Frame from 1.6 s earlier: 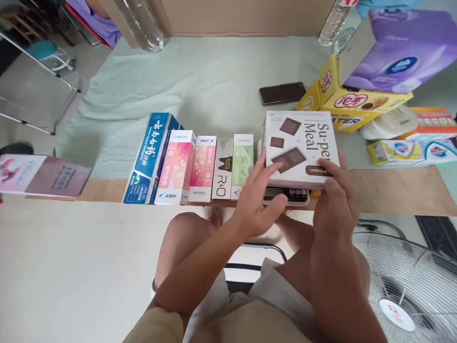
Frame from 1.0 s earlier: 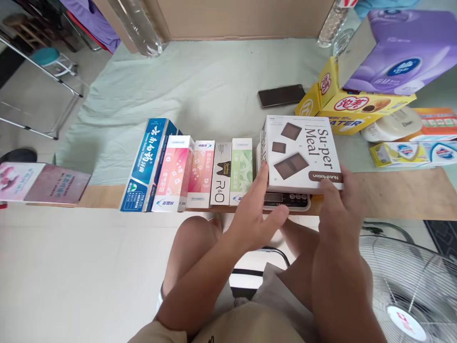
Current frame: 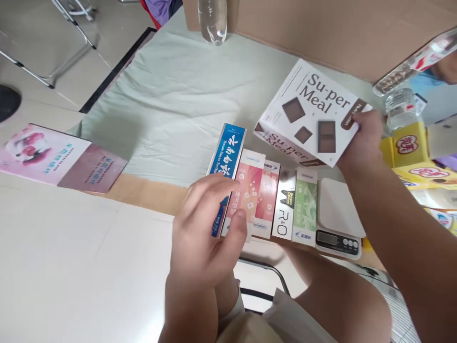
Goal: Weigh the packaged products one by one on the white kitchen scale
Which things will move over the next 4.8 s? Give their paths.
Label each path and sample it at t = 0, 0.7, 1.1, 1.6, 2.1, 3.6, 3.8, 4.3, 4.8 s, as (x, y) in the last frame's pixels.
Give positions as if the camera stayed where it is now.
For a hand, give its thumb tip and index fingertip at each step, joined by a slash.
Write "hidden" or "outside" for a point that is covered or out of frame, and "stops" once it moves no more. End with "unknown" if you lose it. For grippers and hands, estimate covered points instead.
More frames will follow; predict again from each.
white Su-per Meal box: (313, 114) (279, 134) (276, 135) (275, 130) stops
yellow and white soap box: (439, 219) (439, 219) (439, 219) (439, 219) (439, 219) (342, 197) (351, 201) (363, 202) (288, 180)
left hand: (237, 211)/(245, 191) (246, 204)/(252, 189) (246, 203)/(251, 199) (247, 202)/(253, 195) unknown
right hand: (350, 116)/(347, 111) (305, 114)/(294, 118) (288, 124)/(284, 120) (446, 208)/(419, 201) outside/(454, 230) (456, 237)/(453, 243) (415, 230)/(406, 229) (348, 217)/(350, 195) (291, 198)/(285, 178)

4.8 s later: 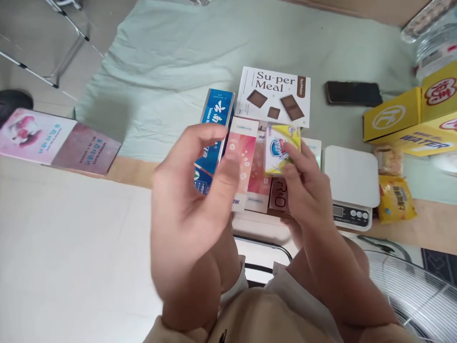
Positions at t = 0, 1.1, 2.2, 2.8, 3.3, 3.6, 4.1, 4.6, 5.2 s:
yellow and white soap box: (282, 149) (270, 142) stops
blue and white soap box: outside outside outside outside (331, 190) (278, 207) (268, 195) (266, 191) (275, 196)
right hand: (284, 167)/(277, 146) (363, 182)/(364, 153) outside outside (353, 200)/(357, 158) (287, 212)/(281, 186) (261, 225)/(263, 186) (262, 220)/(273, 175) (360, 220)/(358, 174)

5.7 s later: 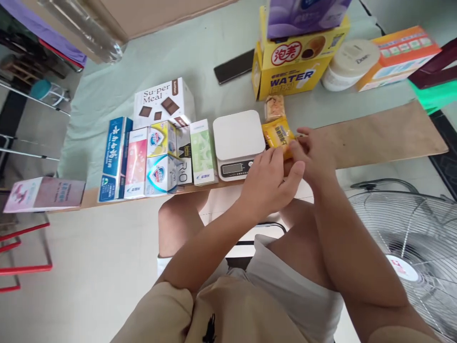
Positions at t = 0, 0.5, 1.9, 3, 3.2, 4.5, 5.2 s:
yellow packet: (278, 136) (292, 127) (235, 124) (180, 145) stops
left hand: (297, 161)/(287, 154) (280, 166)/(281, 147) (233, 160)/(239, 139) (181, 160)/(170, 140) (172, 158)/(162, 137) (220, 173)/(224, 153) (240, 146)/(232, 129)
right hand: (292, 140)/(296, 131) (298, 135)/(303, 122) (240, 136)/(239, 123) (183, 156)/(176, 148) (205, 147)/(200, 140) (265, 135)/(264, 131) (262, 141)/(264, 134)

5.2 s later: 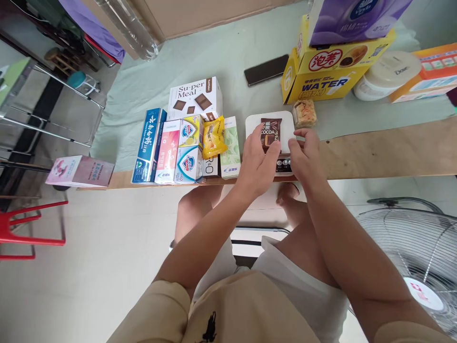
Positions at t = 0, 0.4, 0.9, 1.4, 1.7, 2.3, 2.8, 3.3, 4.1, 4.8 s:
brown cocoa snack packet: (271, 134) (271, 134) (270, 135) (267, 122) (230, 153) (218, 148) (205, 135) stops
clear-wrapped golden pastry: (304, 113) (304, 113) (304, 113) (304, 113) (304, 113) (304, 113) (304, 113) (301, 109) (338, 85) (266, 136)
left hand: (274, 142)/(264, 126) (243, 176)/(245, 162) (259, 155)/(262, 143) (265, 150)/(272, 135) (219, 187)/(231, 171) (192, 188)/(206, 165) (177, 186)/(193, 161) (256, 145)/(272, 132) (339, 89)/(342, 99) (231, 154)/(238, 144)
right hand: (290, 141)/(292, 135) (285, 143)/(287, 134) (280, 145)/(279, 133) (270, 141)/(268, 131) (239, 160)/(237, 145) (223, 157)/(224, 151) (206, 151)/(202, 137) (291, 127)/(284, 116) unknown

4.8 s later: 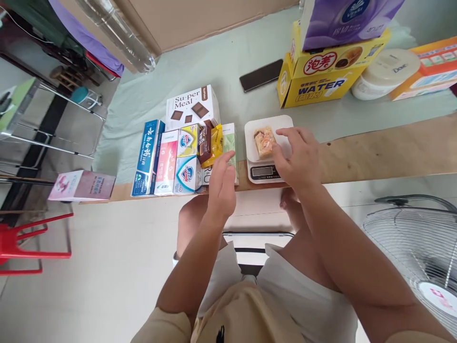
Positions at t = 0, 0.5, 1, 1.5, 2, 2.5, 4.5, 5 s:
clear-wrapped golden pastry: (265, 142) (263, 142) (227, 168) (216, 175) (209, 172) stops
purple tissue pack: (348, 22) (348, 22) (348, 22) (348, 22) (348, 22) (348, 22) (272, 133) (275, 113)
left hand: (229, 164)/(237, 152) (245, 161)/(252, 149) (209, 200)/(223, 188) (203, 197)/(215, 185) (215, 198)/(225, 195) (289, 54)/(289, 70) (256, 135)/(253, 126) (245, 123)/(245, 94)
right hand: (275, 145)/(273, 134) (250, 158)/(256, 139) (235, 177)/(224, 167) (230, 181)/(221, 173) (239, 175)/(231, 171) (356, 89)/(355, 81) (318, 122)/(308, 117) (283, 126)/(289, 110)

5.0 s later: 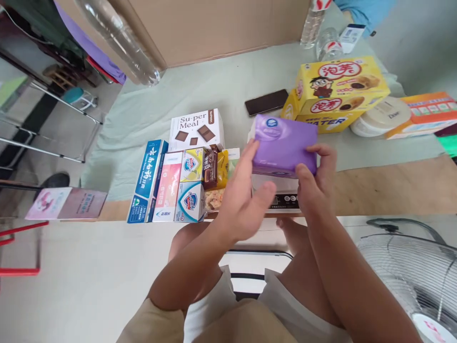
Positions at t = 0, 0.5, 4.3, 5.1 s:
purple tissue pack: (284, 146) (257, 112) (221, 137) (221, 137)
yellow cream puff box: (339, 86) (339, 86) (264, 144) (213, 120)
left hand: (271, 179)/(263, 138) (192, 165)/(204, 138) (177, 184)/(177, 152) (161, 175)/(167, 165)
right hand: (297, 167)/(301, 149) (256, 118)/(261, 115) (282, 164)/(280, 138) (209, 127)/(209, 117)

